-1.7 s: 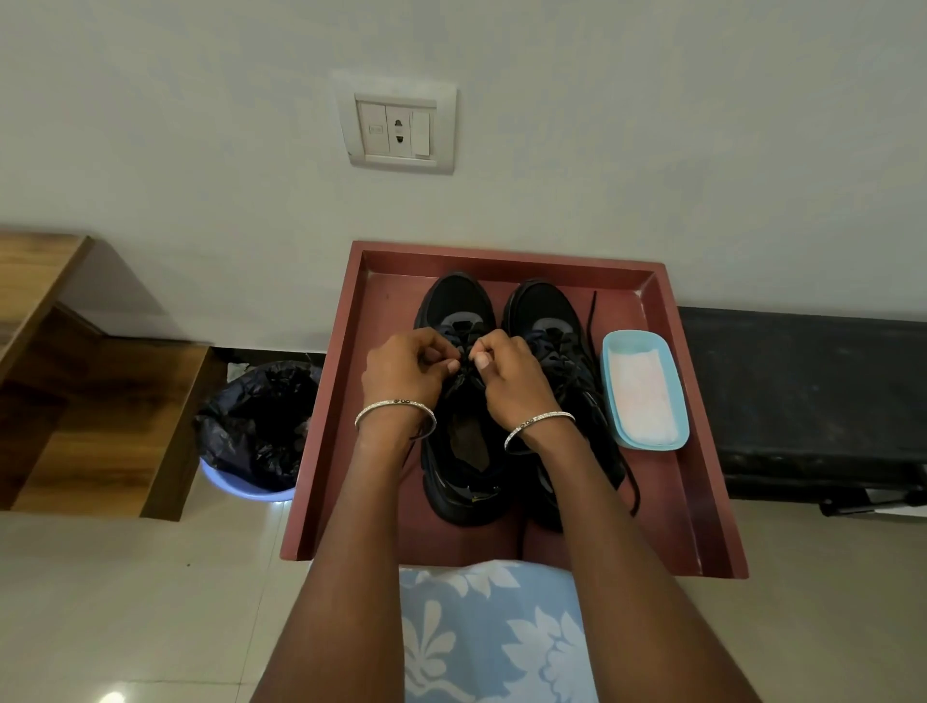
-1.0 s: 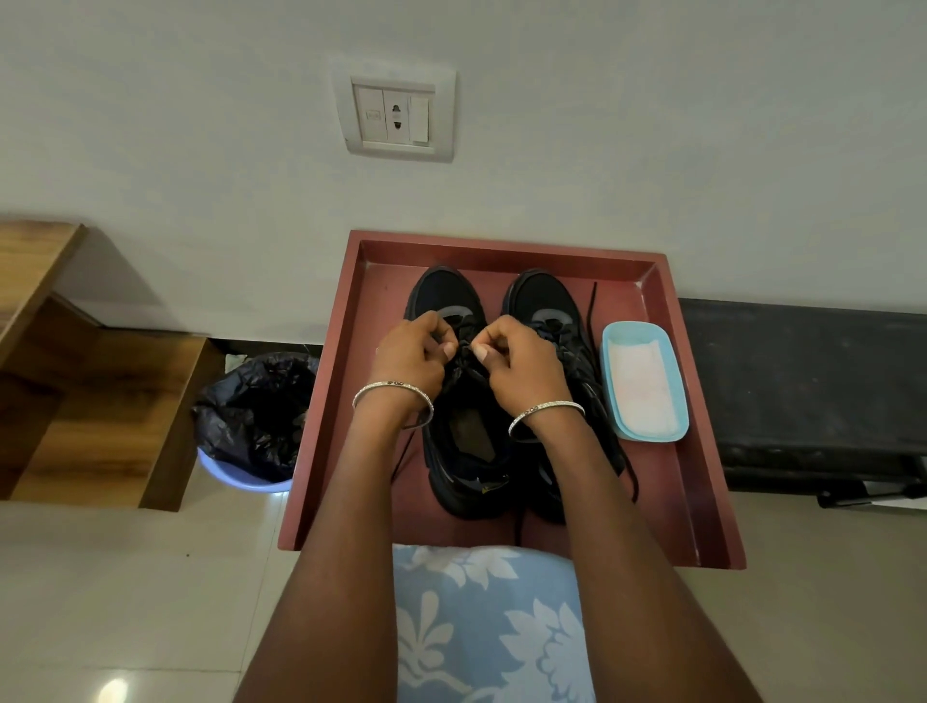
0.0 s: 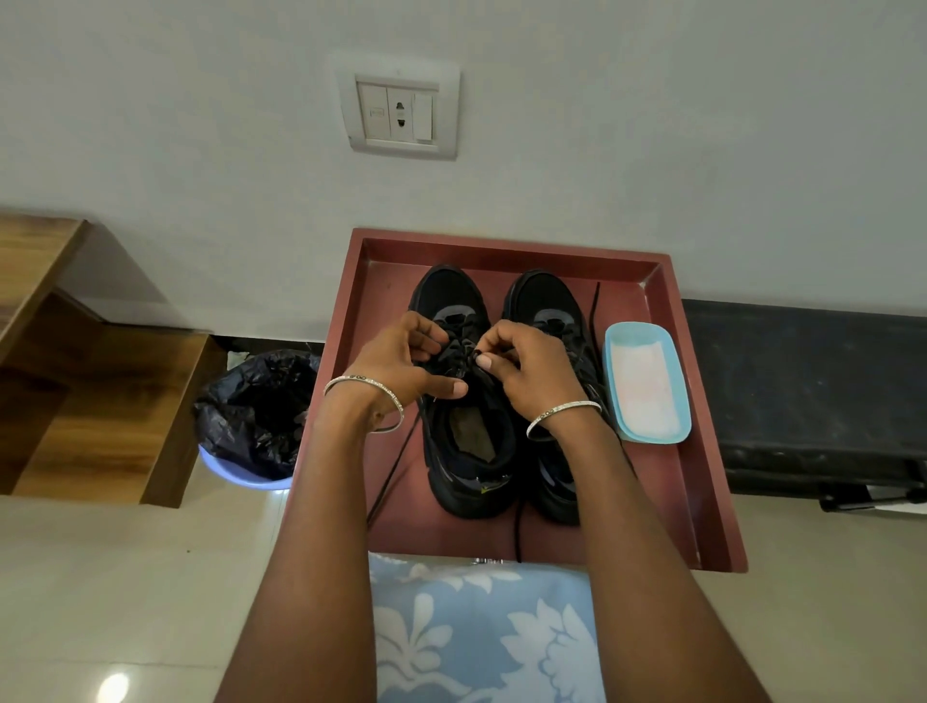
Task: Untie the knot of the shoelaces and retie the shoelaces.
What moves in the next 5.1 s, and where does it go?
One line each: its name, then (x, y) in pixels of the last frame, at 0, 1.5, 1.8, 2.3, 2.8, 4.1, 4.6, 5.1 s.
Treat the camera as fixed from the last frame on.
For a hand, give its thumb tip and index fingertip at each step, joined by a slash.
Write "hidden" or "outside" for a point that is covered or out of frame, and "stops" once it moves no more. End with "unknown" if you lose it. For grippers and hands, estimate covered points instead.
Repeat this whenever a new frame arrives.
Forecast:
black sneaker: (462, 391) (455, 392) (453, 392) (453, 389) (455, 390) (442, 389) (447, 386) (451, 399)
black shoelace: (465, 352) (465, 344) (462, 357) (473, 375) (537, 254) (422, 257) (439, 112) (420, 191)
left hand: (463, 393)/(441, 344) (440, 341)/(448, 343) (442, 381)/(434, 376) (416, 378)/(418, 377) (495, 400)/(450, 356) (376, 38)/(419, 130) outside unknown
right hand: (482, 358)/(479, 355) (479, 346)/(479, 349) (485, 349)/(501, 366) (529, 362)/(524, 436) outside/(574, 32) (408, 427)/(499, 381) (430, 408)/(492, 387) (505, 401)/(515, 403)

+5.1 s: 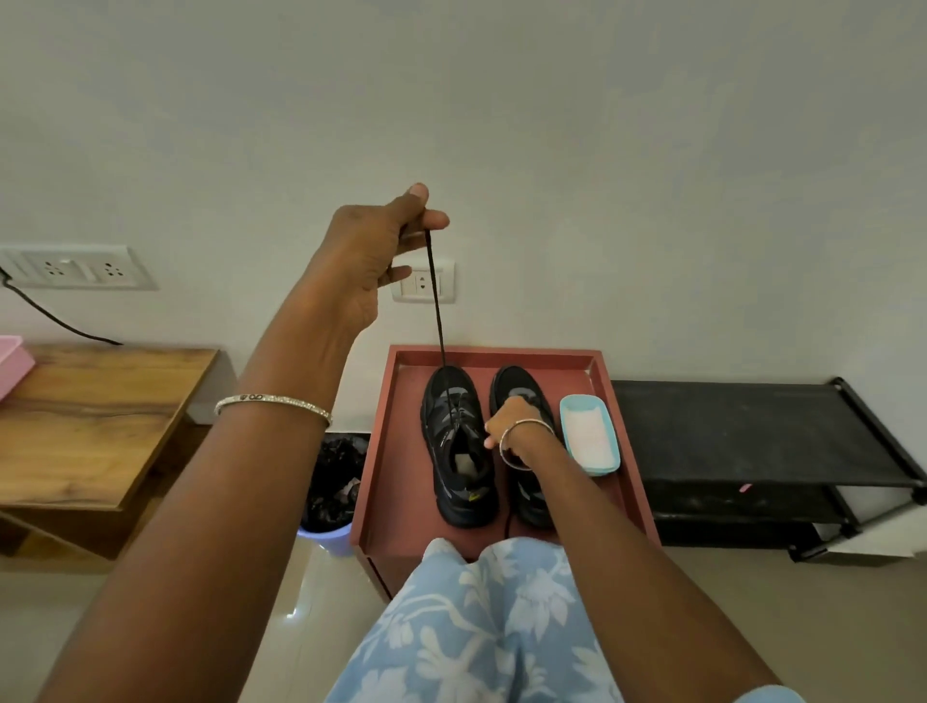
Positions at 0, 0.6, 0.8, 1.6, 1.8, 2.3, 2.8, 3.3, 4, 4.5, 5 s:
black shoelace: (439, 326) (484, 330) (486, 325) (475, 317) (472, 313) (484, 320) (497, 325) (501, 324) (478, 310) (488, 267) (470, 333)
left hand: (427, 187)/(439, 217) (480, 210)/(490, 216) (491, 213)/(499, 203) (465, 175)/(454, 167) (473, 174)/(457, 163) (487, 194)/(493, 186) (510, 219)/(511, 220) (521, 211)/(504, 214) (478, 199)/(466, 206) (393, 193)/(394, 205) (448, 270)/(434, 270)
right hand: (489, 434)/(496, 438) (528, 226)/(540, 236) (525, 218)/(529, 206) (474, 191)/(499, 198) (466, 182)/(491, 191) (503, 198)/(520, 204) (525, 197)/(506, 217) (521, 188)/(512, 220) (508, 206)/(517, 240) (585, 236)/(574, 245) (501, 275)/(511, 274)

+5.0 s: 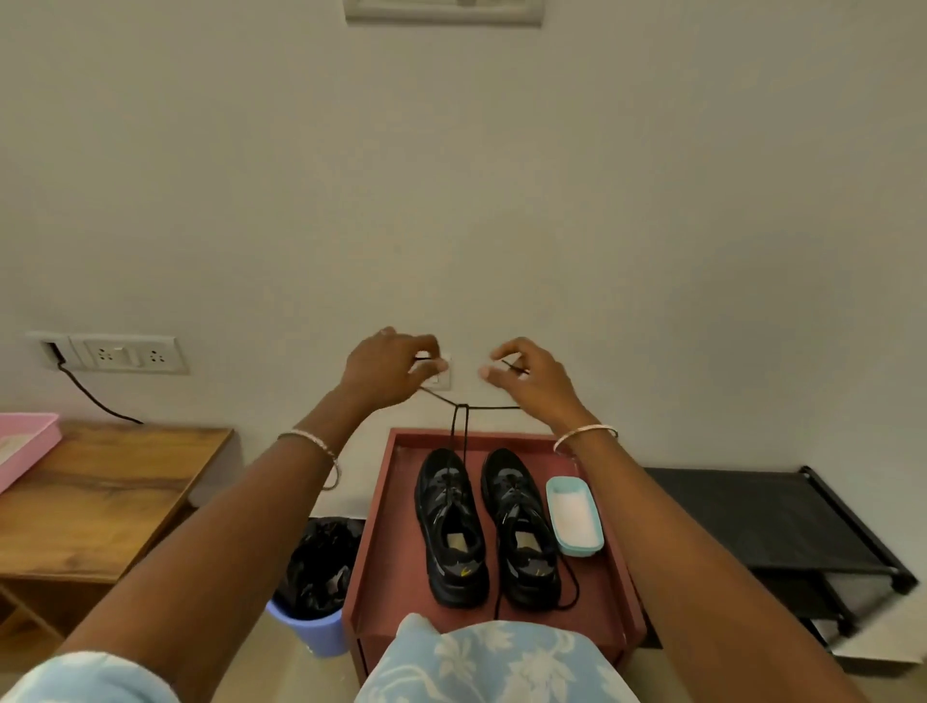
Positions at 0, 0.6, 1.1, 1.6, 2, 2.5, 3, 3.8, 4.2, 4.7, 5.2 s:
black shoelace: (461, 410) (451, 501) (457, 504) (458, 511) (454, 495) (455, 501) (462, 487) (460, 485) (463, 491) (456, 496) (454, 498)
left hand: (444, 361)/(434, 361) (306, 475)/(284, 486) (442, 505)/(441, 507) (433, 509)/(428, 515) (449, 483)/(449, 501) (428, 491)/(435, 488) (454, 487)/(457, 481) (459, 486)/(456, 486) (453, 491)/(456, 487) (447, 489)/(450, 491) (446, 491)/(449, 490)
right hand: (485, 365)/(493, 365) (598, 531)/(604, 542) (477, 505)/(475, 504) (486, 511)/(488, 509) (459, 486)/(455, 503) (491, 486)/(475, 486) (471, 490)/(472, 482) (464, 480)/(461, 486) (465, 488)/(463, 489) (461, 507)/(464, 505) (459, 501)/(465, 499)

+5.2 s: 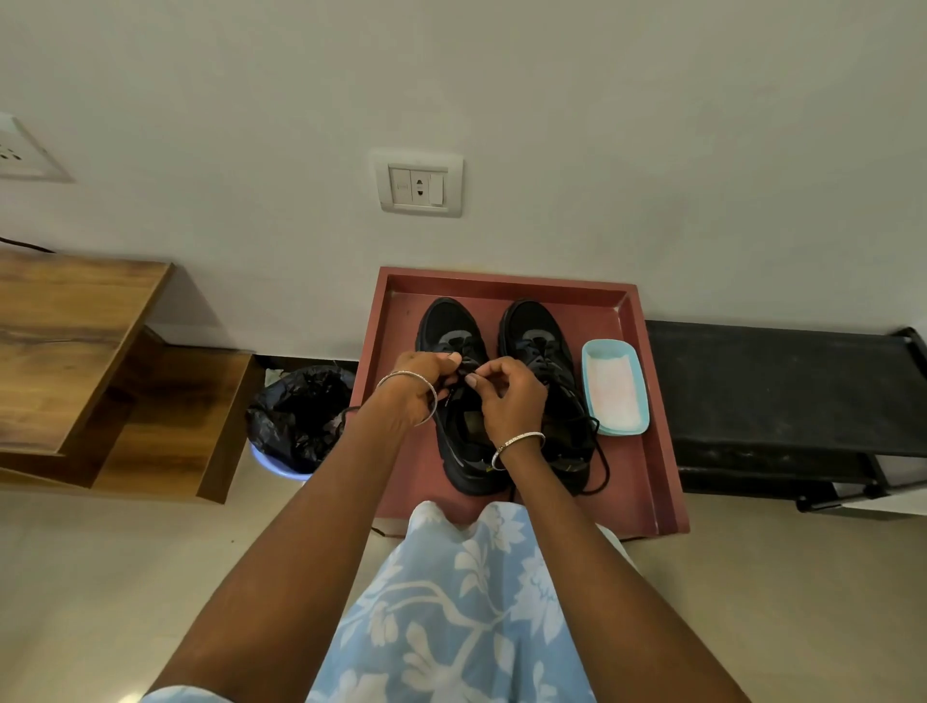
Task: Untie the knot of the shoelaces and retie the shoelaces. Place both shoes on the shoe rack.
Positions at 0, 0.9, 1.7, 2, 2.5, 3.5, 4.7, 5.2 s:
black sneaker: (463, 396) (463, 396) (463, 396) (465, 396) (463, 402) (468, 374) (792, 276) (743, 331)
black sneaker: (546, 391) (546, 391) (546, 391) (546, 391) (547, 413) (540, 384) (855, 314) (789, 351)
black shoelace: (465, 373) (467, 380) (469, 384) (473, 385) (463, 390) (470, 369) (775, 274) (732, 338)
left hand: (454, 361)/(458, 361) (432, 377)/(433, 372) (449, 390)/(445, 373) (463, 400)/(436, 390) (404, 464)/(389, 455) (508, 462)/(482, 453) (851, 395)/(793, 369) (791, 424)/(749, 410)
right hand: (472, 376)/(479, 376) (495, 384)/(501, 383) (502, 413)/(508, 412) (534, 405)/(544, 405) (569, 512)/(577, 488) (529, 460)/(548, 450) (880, 398)/(898, 398) (796, 424)/(811, 424)

